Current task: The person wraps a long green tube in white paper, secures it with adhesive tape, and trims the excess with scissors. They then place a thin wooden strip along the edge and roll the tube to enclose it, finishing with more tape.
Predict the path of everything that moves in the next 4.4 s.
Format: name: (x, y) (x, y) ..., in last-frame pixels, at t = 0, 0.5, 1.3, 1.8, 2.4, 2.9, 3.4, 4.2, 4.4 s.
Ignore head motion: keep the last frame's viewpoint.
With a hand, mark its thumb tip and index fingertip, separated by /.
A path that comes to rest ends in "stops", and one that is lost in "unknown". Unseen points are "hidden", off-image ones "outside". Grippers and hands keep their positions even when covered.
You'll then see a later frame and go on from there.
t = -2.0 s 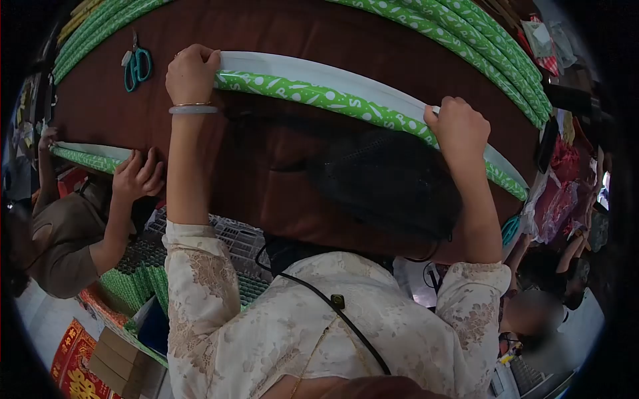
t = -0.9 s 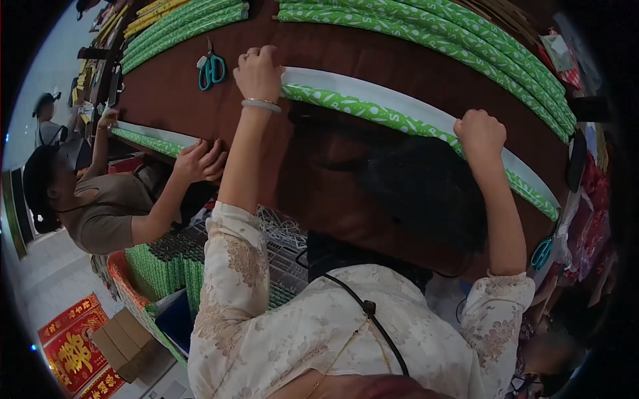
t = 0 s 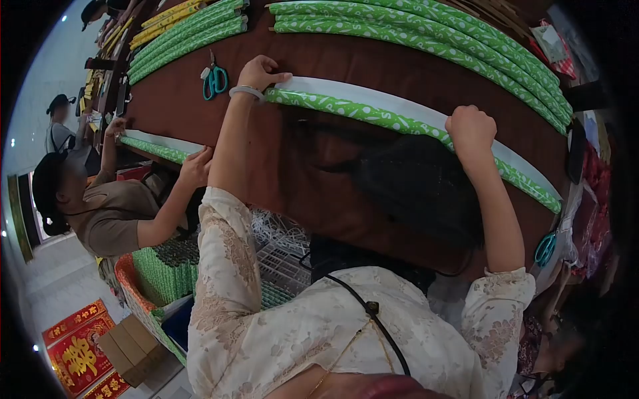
green patterned paper roll with white flap: (391, 115) (395, 116) (391, 114) (383, 110) (419, 124) (416, 132) (447, 140) (437, 158) (440, 160)
white tape roll: hidden hidden hidden hidden hidden hidden (540, 177) (529, 195) (527, 193)
left hand: (289, 77)/(273, 67) (368, 76)/(360, 66) (286, 81)/(267, 69) (271, 75)/(265, 70) (430, 104)/(426, 97) (432, 114)/(430, 105) (436, 109)/(440, 97) (417, 135)/(454, 134) (407, 136)/(450, 143)
right hand: (460, 117)/(462, 122) (460, 119)/(463, 124) (459, 115)/(461, 120) (460, 116)/(463, 123) (458, 123)/(460, 126) (458, 131)/(475, 133) (540, 175)/(540, 183) (521, 190)/(528, 191) (516, 189)/(524, 189)

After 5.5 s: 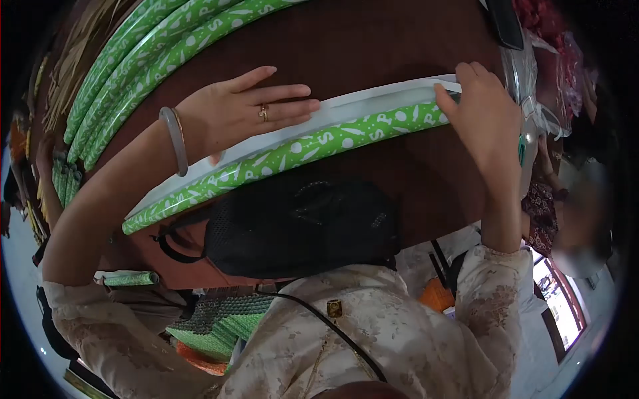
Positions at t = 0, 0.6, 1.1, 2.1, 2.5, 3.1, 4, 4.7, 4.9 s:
green patterned paper roll with white flap: (295, 145) (292, 144) (263, 152) (291, 146) (309, 142) (363, 126) (397, 117) stops
white tape roll: (459, 88) (441, 75) (435, 66) (435, 71) (437, 71) (537, 97) (537, 96) (533, 93) (533, 89)
left hand: (210, 157)/(306, 118) (237, 138)/(317, 112) (240, 130)/(296, 112) (355, 90)/(392, 77) (381, 94)/(409, 72) (396, 86)/(423, 81) (402, 81)/(480, 88) (398, 79)/(493, 79) (396, 74)/(493, 78)
right hand: (447, 87)/(463, 82) (449, 75)/(454, 70) (437, 72)/(444, 69) (438, 76)/(450, 69) (445, 75)/(451, 70) (524, 88)/(523, 88) (529, 92)/(541, 90) (524, 90)/(537, 93) (524, 84)/(539, 85)

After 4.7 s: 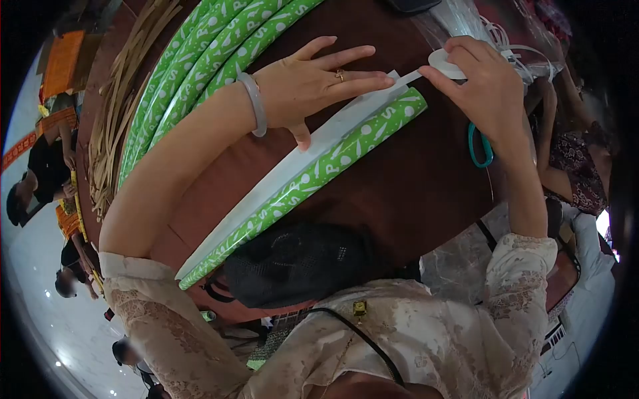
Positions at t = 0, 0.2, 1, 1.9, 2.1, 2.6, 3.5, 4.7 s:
green patterned paper roll with white flap: (295, 182) (294, 183) (293, 186) (285, 188) (277, 187) (269, 200) (251, 225) (237, 254)
white tape roll: (446, 64) (441, 60) (432, 58) (426, 60) (428, 60) (432, 65) (447, 85) hidden
left hand: (295, 145)/(385, 86) (294, 141)/(385, 84) (294, 143)/(379, 87) (303, 141)/(367, 97) (299, 153)/(336, 126) (302, 151)/(320, 134) (337, 140)/(327, 140) (411, 85)/(410, 54)
right hand: (431, 69)/(454, 60) (427, 63)/(447, 50) (422, 60)/(440, 51) (415, 59)/(433, 51) (417, 60)/(436, 51) (416, 67)/(440, 59) (435, 91)/(452, 75) (410, 80)/(422, 67)

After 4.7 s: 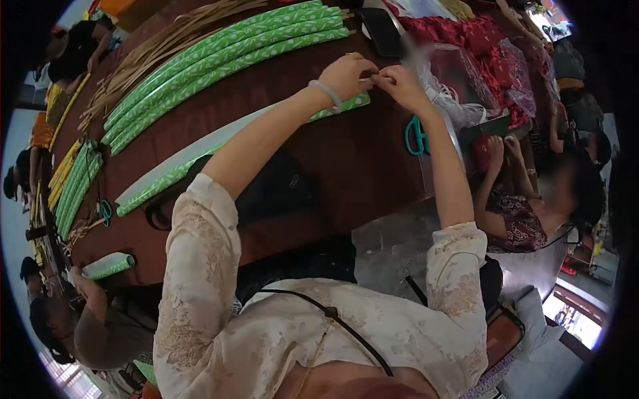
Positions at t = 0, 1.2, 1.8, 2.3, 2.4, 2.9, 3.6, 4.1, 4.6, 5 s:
white tape roll: hidden (374, 68) (371, 66) (371, 66) (371, 66) (371, 66) (369, 65) (406, 72) (409, 86) (409, 86)
teal-handled scissors: (415, 133) (407, 125) (395, 102) (388, 95) (387, 94) (386, 99) (388, 100) (434, 131) (433, 145) (423, 153)
left hand: (371, 81)/(374, 66) (374, 73)/(363, 68) (369, 69)/(361, 70) (371, 70)/(362, 69) (371, 70)/(361, 69) (371, 69)/(362, 70) (368, 68)/(362, 70) (399, 75)/(399, 66) (361, 122)/(362, 115) (304, 90)/(302, 88)
right hand: (371, 80)/(380, 83) (402, 137)/(416, 118) (393, 111)/(407, 111) (388, 101)/(400, 103) (387, 101)/(398, 103) (382, 106)/(395, 110) (383, 107)/(398, 110) (433, 137)/(446, 134) (434, 143)/(456, 148) (354, 75)/(354, 71)

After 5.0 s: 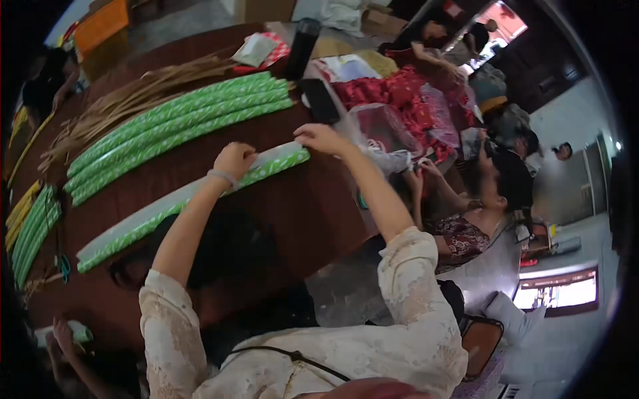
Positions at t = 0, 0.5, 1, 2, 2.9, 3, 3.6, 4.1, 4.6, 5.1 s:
green patterned paper roll with white flap: (182, 202) (181, 201) (200, 193) (126, 242) (152, 225) (154, 223) (161, 220) stops
left hand: (256, 156)/(254, 154) (260, 160)/(257, 159) (172, 205)/(168, 203) (79, 263)/(79, 259) stops
right hand: (297, 141)/(297, 137) (298, 148)/(297, 145) (301, 147)/(299, 144) (314, 140)/(311, 134) (168, 207)/(171, 202) (170, 205)/(173, 200) (185, 199)/(186, 198) (250, 169)/(250, 168) (268, 162)/(270, 160) (270, 163)/(269, 160)

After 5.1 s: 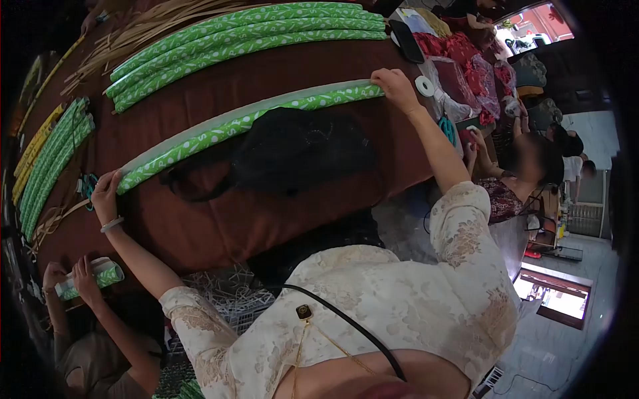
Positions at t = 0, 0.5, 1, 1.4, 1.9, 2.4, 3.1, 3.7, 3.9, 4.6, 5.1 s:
green patterned paper roll with white flap: (250, 115) (253, 113) (251, 115) (237, 123) (232, 123) (232, 124) (232, 124) (239, 120) (233, 121) (197, 136) (175, 160)
right hand: (375, 82)/(374, 79) (378, 82)/(380, 77) (398, 78)/(401, 75) (325, 78)/(323, 68) (265, 101)/(264, 97) (272, 100)/(277, 94) (304, 93)/(314, 84) (328, 66)/(332, 63) (245, 97)/(240, 85) (226, 113)/(227, 107) (115, 173)/(118, 168)

